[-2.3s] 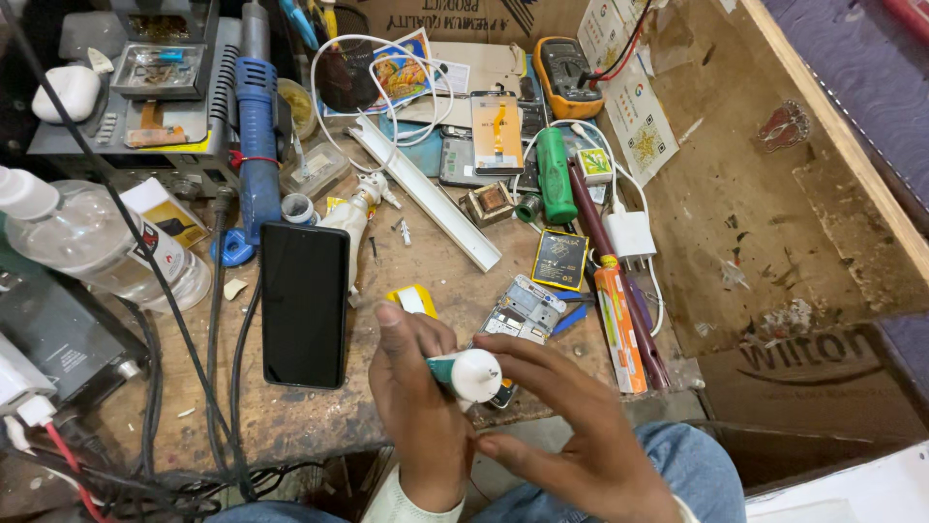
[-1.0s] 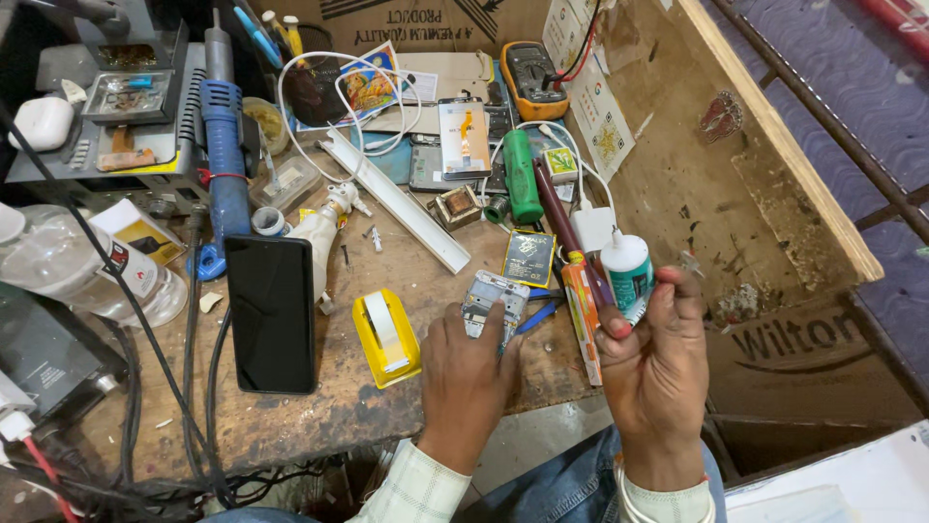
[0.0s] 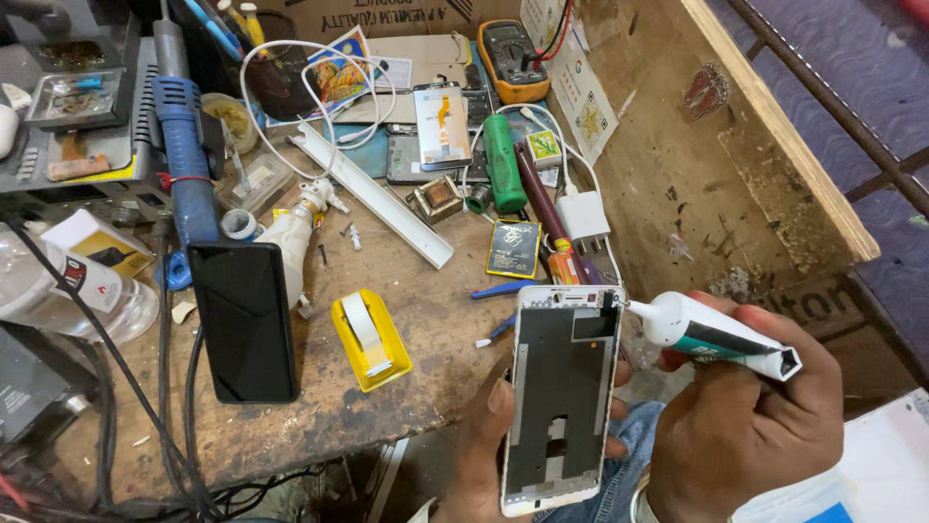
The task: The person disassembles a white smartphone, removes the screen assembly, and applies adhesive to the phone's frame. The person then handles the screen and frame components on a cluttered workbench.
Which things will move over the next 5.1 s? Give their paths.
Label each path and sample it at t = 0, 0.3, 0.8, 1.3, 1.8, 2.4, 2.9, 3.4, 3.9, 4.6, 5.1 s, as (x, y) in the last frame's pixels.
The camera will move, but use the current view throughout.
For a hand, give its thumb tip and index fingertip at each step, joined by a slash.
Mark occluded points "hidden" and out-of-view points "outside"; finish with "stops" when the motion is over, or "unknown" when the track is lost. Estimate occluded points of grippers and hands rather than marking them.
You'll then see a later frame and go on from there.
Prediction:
white and teal glue tube: (714, 336) (684, 349) (674, 349) (682, 352) (689, 352) (685, 347) (727, 330) (656, 355) (643, 360) (611, 374) (588, 383)
white smartphone frame: (560, 398) (579, 407) (589, 412) (598, 416) (598, 418) (593, 412) (589, 395) (577, 404) (572, 403) (552, 396) (543, 384)
left hand: (494, 386)/(587, 334) (534, 396)/(565, 350) (542, 401)/(568, 357) (552, 407)/(583, 366) (554, 409)/(580, 369) (545, 408)/(579, 363) (532, 392)/(587, 334) (525, 379)/(546, 345) (529, 380)/(544, 353) (504, 380)/(520, 347) (475, 368)/(528, 336)
right hand: (738, 342)/(756, 316) (717, 355)/(735, 332) (707, 354)/(722, 337) (710, 351)/(729, 350) (716, 348)/(732, 353) (715, 348)/(732, 343) (744, 348)/(775, 308) (674, 359)/(700, 344) (665, 359)/(687, 347) (634, 373)/(649, 358) (603, 380)/(623, 370)

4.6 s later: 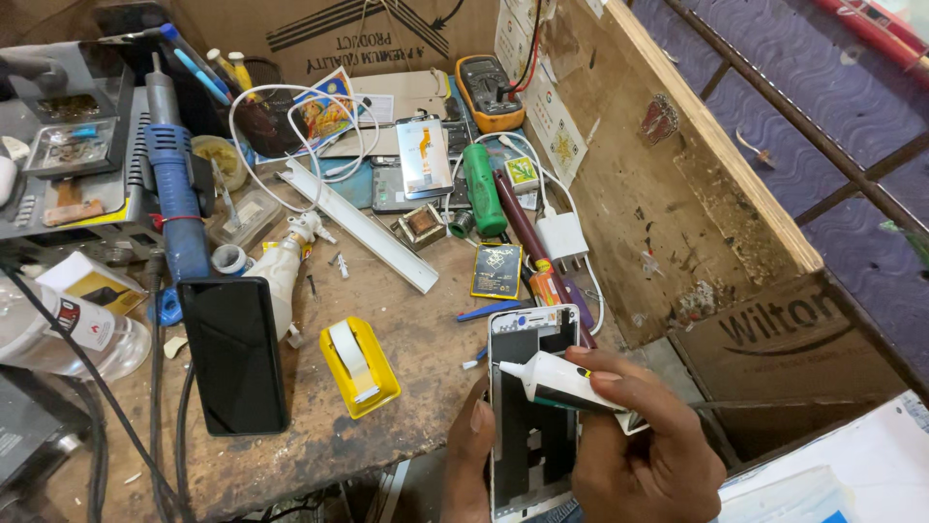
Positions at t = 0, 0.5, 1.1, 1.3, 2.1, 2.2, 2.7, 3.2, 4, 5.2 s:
white and teal glue tube: (576, 391) (555, 401) (522, 427) (515, 435) (482, 469) (477, 469) (455, 479) (456, 482) (469, 463) (488, 417)
white smartphone frame: (534, 414) (518, 404) (482, 392) (473, 392) (419, 374) (412, 372) (385, 364) (369, 365) (356, 371) (328, 379)
left hand: (486, 401)/(503, 367) (450, 392)/(505, 356) (407, 387)/(494, 340) (398, 386)/(490, 341) (337, 380)/(445, 330) (332, 377)/(439, 331) (307, 373)/(406, 331) (291, 378)/(379, 318) (278, 380)/(371, 316) (239, 392)/(334, 317)
right hand: (600, 388)/(609, 374) (571, 397)/(585, 387) (540, 419)/(554, 411) (539, 428)/(546, 417) (501, 466)/(498, 463) (503, 461)/(497, 458) (480, 464)/(472, 464) (489, 463)/(472, 457) (501, 456)/(482, 441) (523, 413)/(504, 392)

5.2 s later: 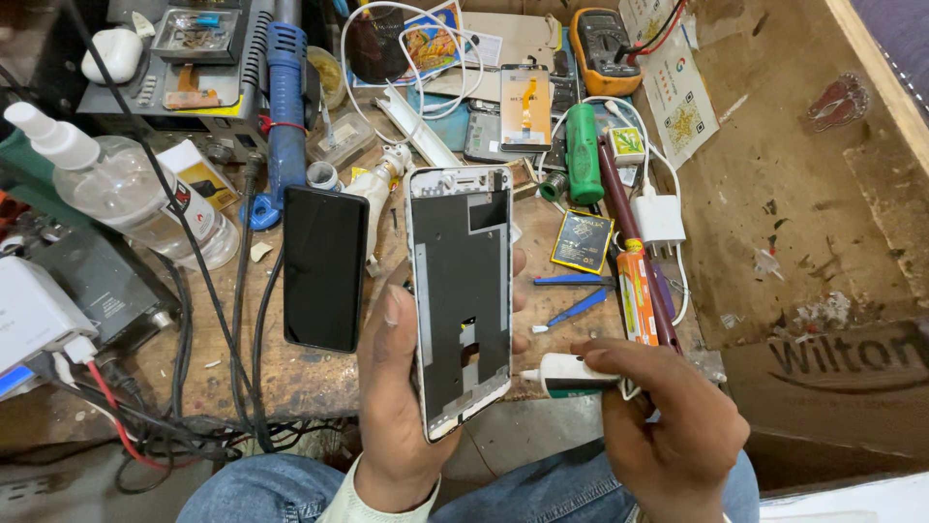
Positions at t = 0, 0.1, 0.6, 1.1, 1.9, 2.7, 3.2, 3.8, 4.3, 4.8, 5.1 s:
white and teal glue tube: (584, 376) (597, 376) (575, 389) (571, 385) (578, 384) (743, 333) (725, 333) (699, 337) (700, 331) (699, 322) (701, 316)
white smartphone frame: (462, 298) (441, 294) (420, 284) (421, 285) (429, 283) (584, 350) (599, 367) (604, 371) (604, 369) (598, 364) (593, 359)
left hand: (384, 289)/(468, 238) (361, 286)/(450, 236) (339, 270)/(433, 231) (339, 270)/(431, 226) (349, 268)/(440, 230) (511, 310)/(627, 311) (552, 348)/(587, 312) (561, 349)/(589, 319) (561, 348)/(589, 315) (554, 338)/(585, 309) (548, 334)/(583, 301)
right hand: (620, 380)/(610, 355) (634, 373)/(627, 348) (613, 395)/(604, 361) (609, 395)/(600, 359) (615, 394)/(608, 360) (766, 372)/(780, 326) (708, 368)/(771, 338) (683, 367)/(747, 334) (683, 361)/(751, 330) (685, 350)/(748, 323) (690, 339)/(754, 314)

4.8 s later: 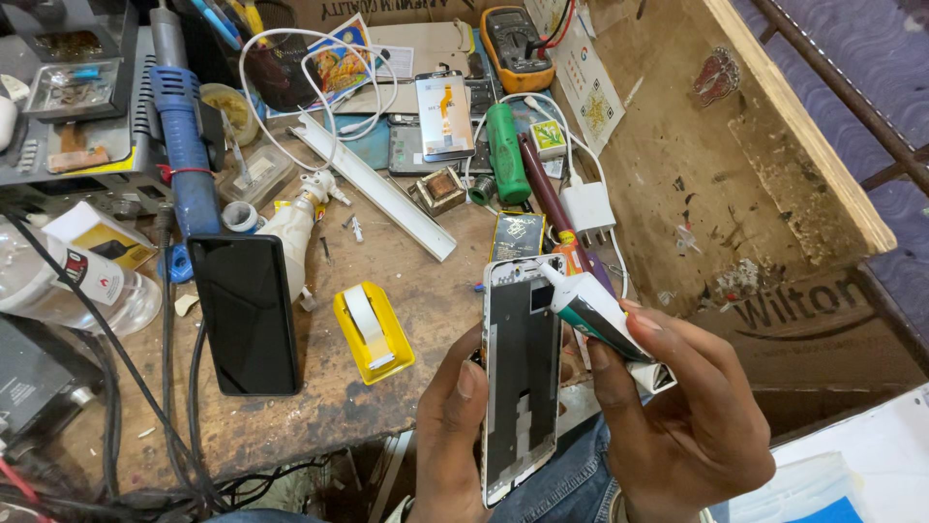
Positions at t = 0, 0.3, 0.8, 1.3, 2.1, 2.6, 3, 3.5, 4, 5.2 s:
white and teal glue tube: (602, 321) (606, 314) (609, 311) (603, 314) (567, 336) (539, 352) (515, 362) (483, 390) (460, 415) (501, 448)
white smartphone frame: (521, 376) (513, 374) (509, 373) (506, 371) (490, 360) (457, 351) (427, 346) (371, 343) (310, 347) (211, 342)
left hand: (465, 361)/(510, 320) (455, 359)/(503, 313) (451, 361)/(500, 314) (453, 366)/(492, 319) (454, 379)/(474, 315) (412, 370)/(434, 309) (379, 367)/(405, 305) (311, 377)/(351, 302) (231, 386)/(305, 299) (107, 400)/(215, 279)
right hand: (597, 350)/(643, 316) (601, 338)/(650, 306) (601, 335)/(650, 305) (599, 339)/(645, 305) (565, 370)/(601, 329) (538, 383)/(565, 341) (516, 391)/(539, 356) (488, 420)/(503, 389) (467, 439)/(480, 413) (515, 470)/(522, 422)

